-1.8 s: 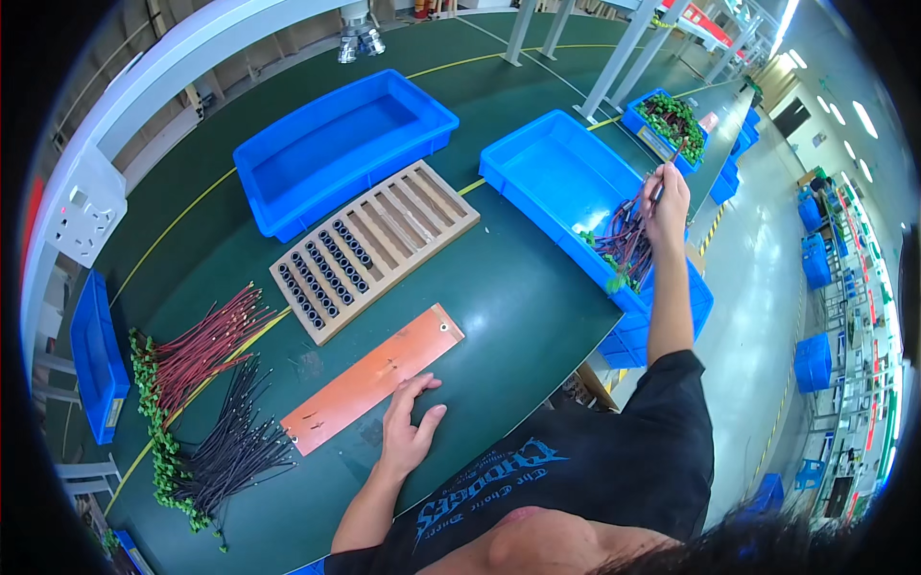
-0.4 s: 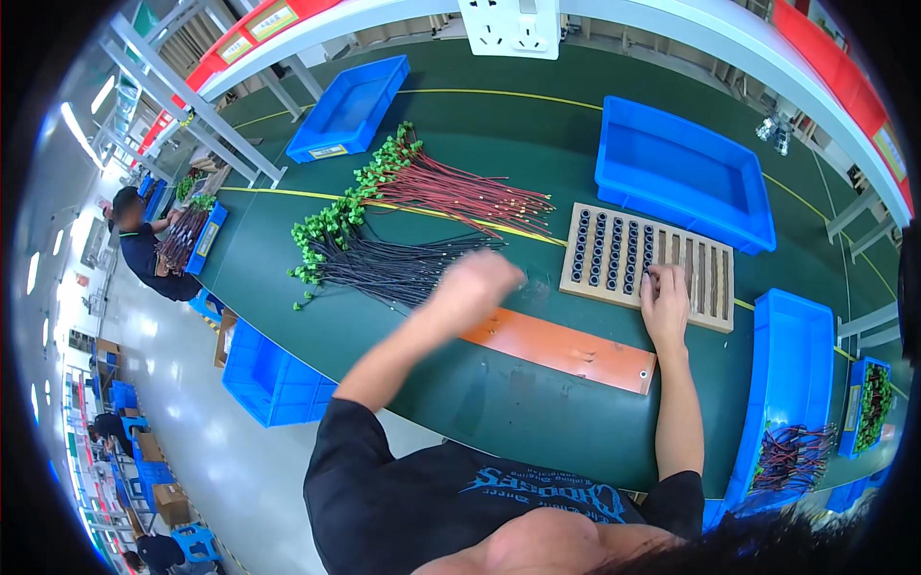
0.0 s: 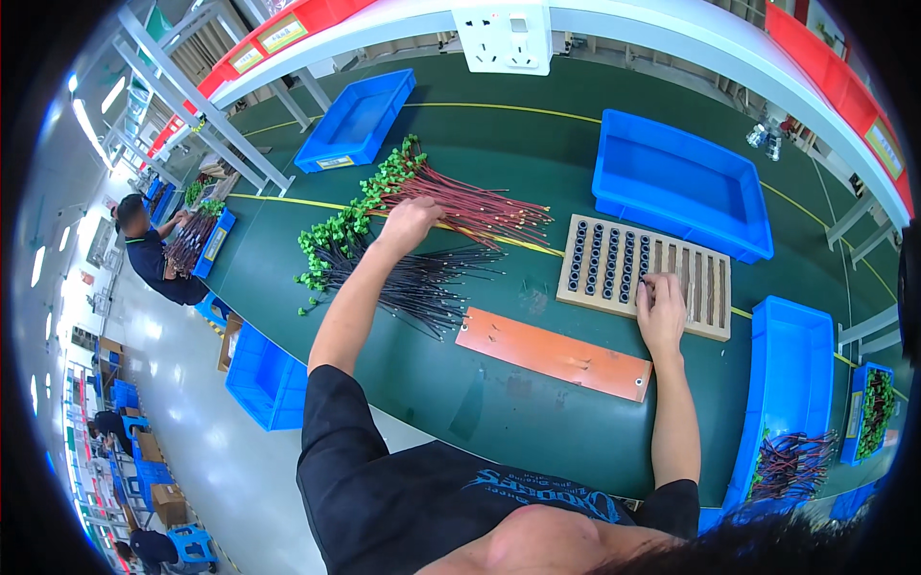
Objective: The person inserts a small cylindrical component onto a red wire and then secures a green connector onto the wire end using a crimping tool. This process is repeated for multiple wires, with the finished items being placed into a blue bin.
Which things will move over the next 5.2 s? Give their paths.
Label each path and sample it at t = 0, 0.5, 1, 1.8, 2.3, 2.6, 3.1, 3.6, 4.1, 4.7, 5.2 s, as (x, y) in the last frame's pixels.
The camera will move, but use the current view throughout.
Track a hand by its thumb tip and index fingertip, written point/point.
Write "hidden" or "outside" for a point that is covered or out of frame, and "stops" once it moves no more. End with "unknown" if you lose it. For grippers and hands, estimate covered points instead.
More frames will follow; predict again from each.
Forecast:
red and black wire pair with green connectors: hidden (366, 262) (358, 286) (303, 153) (553, 351) (568, 380) (570, 382) (569, 378) (571, 382) stops
black cylindrical ferrite core: (643, 280) (643, 280) (645, 280) (647, 281) hidden hidden hidden (667, 339) (660, 341) (657, 345) (650, 349)
left hand: (434, 221)/(440, 216) (357, 265)/(362, 255) (358, 279)/(364, 269) (280, 153)/(274, 145) (550, 355)/(545, 359) (556, 381)/(555, 396) (561, 383)/(566, 396) (560, 382)/(563, 390) (560, 388)/(563, 390) (560, 385)/(562, 398) (561, 391)/(561, 404)
right hand: (643, 288)/(648, 280) (644, 288)/(648, 282) (646, 286)/(649, 280) (650, 279)/(655, 277) (594, 359)/(585, 342) (619, 357)/(603, 351) (602, 361)/(582, 354) (674, 341)/(676, 335) (669, 343)/(671, 337) (668, 346)/(664, 331) (657, 349)/(661, 330)

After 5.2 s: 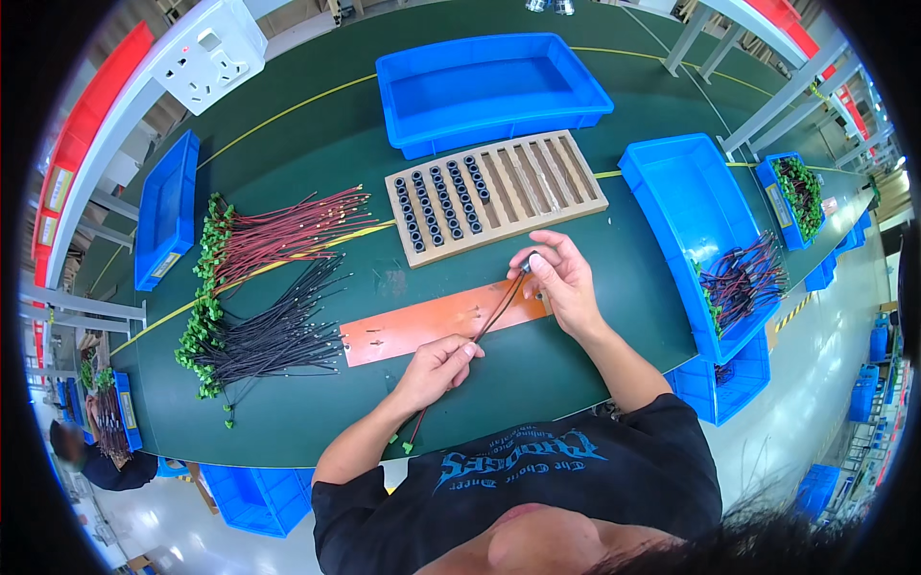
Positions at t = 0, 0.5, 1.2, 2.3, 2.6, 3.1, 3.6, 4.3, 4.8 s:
red and black wire pair with green connectors: (476, 338) (474, 336) (494, 309) (461, 322) stops
black cylindrical ferrite core: (528, 263) (535, 256) (520, 282) (442, 327) stops
left hand: (470, 348)/(480, 358) (468, 347)/(477, 357) (461, 353)/(471, 361) (364, 346)/(367, 337) (358, 341)/(353, 330) (364, 338)/(365, 321) (363, 338)/(366, 328) (396, 392)/(370, 367) (370, 356)/(365, 343)
right hand: (537, 257)/(531, 236) (546, 249)/(540, 232) (515, 290)/(497, 287) (438, 332)/(422, 319) (438, 333)/(423, 320) (439, 334)/(424, 328) stops

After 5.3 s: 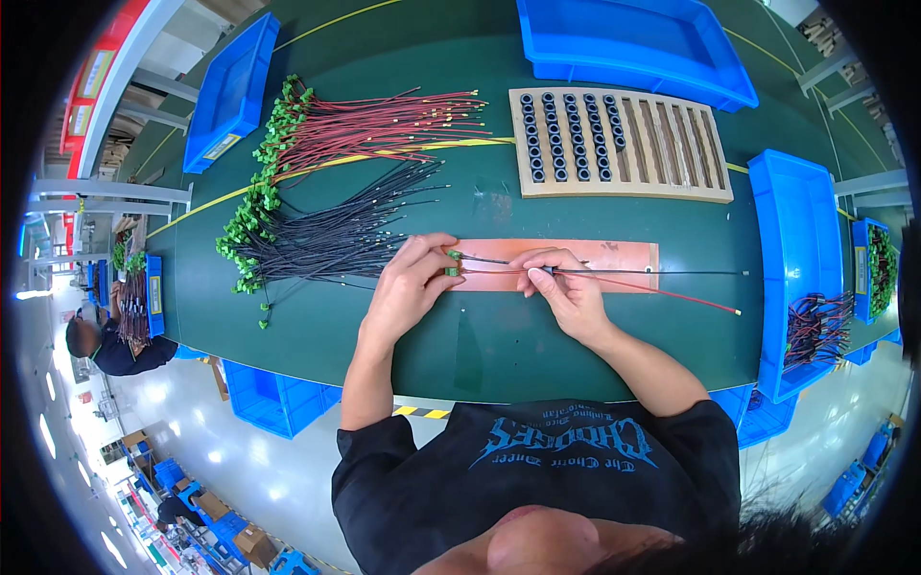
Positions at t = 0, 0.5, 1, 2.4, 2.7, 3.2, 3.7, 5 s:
red and black wire pair with green connectors: (563, 272) (559, 258) (519, 230) (549, 231) (557, 244) (565, 252) (560, 254) (556, 267)
black cylindrical ferrite core: (544, 270) (536, 255) (531, 252) (567, 230) (575, 237) (576, 247) (570, 250) (567, 267)
left hand: (456, 277)/(454, 258) (454, 272)/(460, 240) (490, 240)/(509, 210) (527, 225)/(527, 219) (539, 251)/(538, 251) (557, 258)/(560, 259) (562, 263)/(553, 250) (555, 269)/(551, 262)
right hand: (535, 276)/(526, 265) (528, 264)/(518, 248) (518, 262)/(518, 250) (576, 240)/(580, 225) (581, 236)/(592, 232) (582, 250)/(583, 230) (585, 252)/(589, 251) (579, 264)/(580, 252)

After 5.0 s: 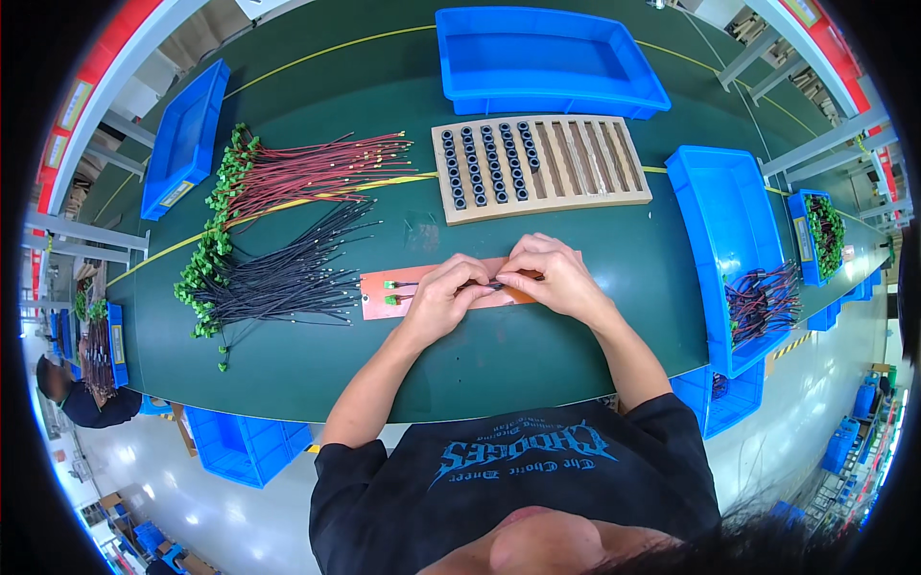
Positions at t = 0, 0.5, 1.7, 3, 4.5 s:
red and black wire pair with green connectors: (486, 286) (484, 288) (511, 271) (507, 279) (489, 287)
black cylindrical ferrite core: (497, 285) (494, 288) (517, 271) (509, 279) (494, 286)
left hand: (486, 288)/(482, 282) (488, 294)/(479, 288) (507, 275)/(508, 272) (501, 280)/(502, 273) (492, 294)/(490, 270)
right hand: (508, 280)/(507, 269) (505, 277)/(511, 276) (526, 269)/(518, 262) (527, 271)/(524, 277) (547, 271)/(560, 276)

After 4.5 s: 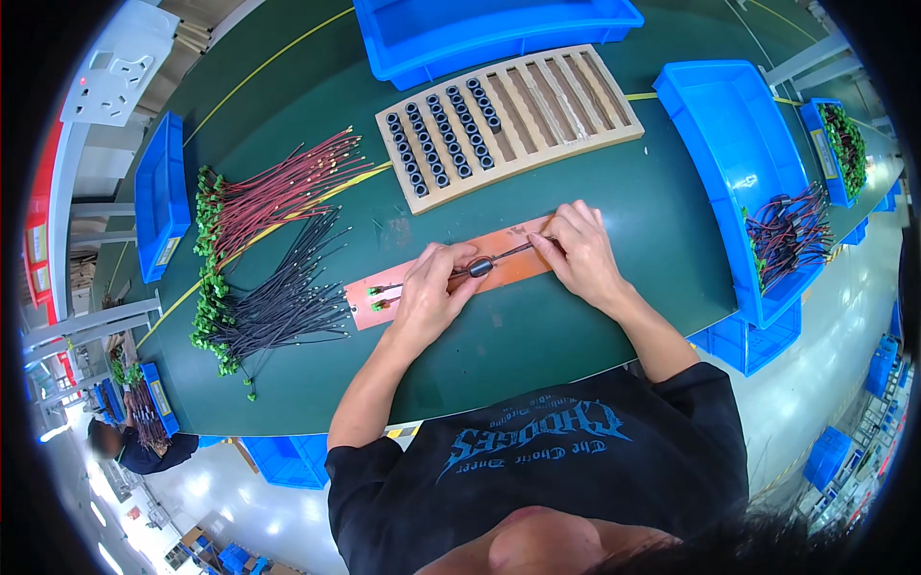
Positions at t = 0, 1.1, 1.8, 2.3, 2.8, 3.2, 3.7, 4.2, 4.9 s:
red and black wire pair with green connectors: (475, 269) (530, 239) (483, 252) (519, 300) (505, 289) (505, 289) (704, 245) (784, 235) hidden
black cylindrical ferrite core: (481, 267) hidden (461, 263) (514, 322) (505, 305) (506, 290) (715, 224) hidden hidden
left hand: (481, 275)/(472, 252) (525, 247)/(523, 243) (466, 274)/(475, 250) (520, 338)/(528, 316) (508, 312)/(525, 298) (493, 296)/(522, 295) (495, 298)/(503, 282) (513, 303)/(515, 293) (412, 298)/(411, 291)
right hand: (536, 238)/(552, 241) (541, 234)/(557, 239) (529, 230)/(546, 234) (519, 250)/(543, 254) (512, 257)/(508, 248) (507, 250)/(503, 259) (732, 200)/(717, 200) (807, 211)/(811, 228) (489, 117)/(502, 103)

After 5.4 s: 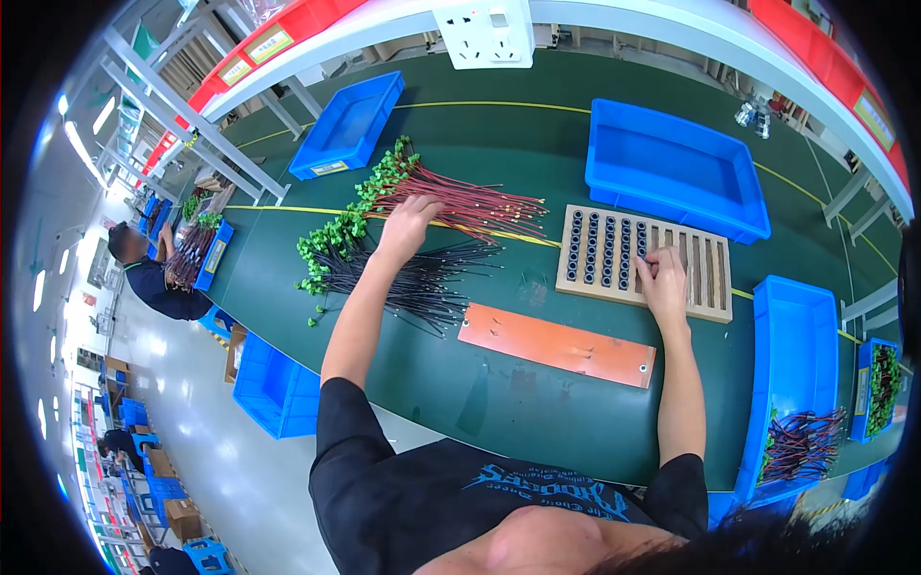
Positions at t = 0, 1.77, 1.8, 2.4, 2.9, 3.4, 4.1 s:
red and black wire pair with green connectors: hidden (378, 293) (372, 287) (284, 231) (553, 357) (563, 357) (568, 361)
black cylindrical ferrite core: (640, 256) (641, 253) (641, 254) (675, 273) hidden hidden (646, 346)
left hand: (430, 218)/(438, 210) (375, 291)/(377, 283) (370, 285)/(372, 277) (282, 203)/(287, 191) (550, 354)/(554, 360) (559, 358)/(552, 369) (561, 364)/(558, 371)
right hand: (640, 261)/(651, 261) (648, 254)/(654, 252) (650, 254)/(656, 251) (682, 258)/(671, 253) (614, 353)/(604, 332) (610, 353)/(591, 340) (637, 344)/(637, 335)

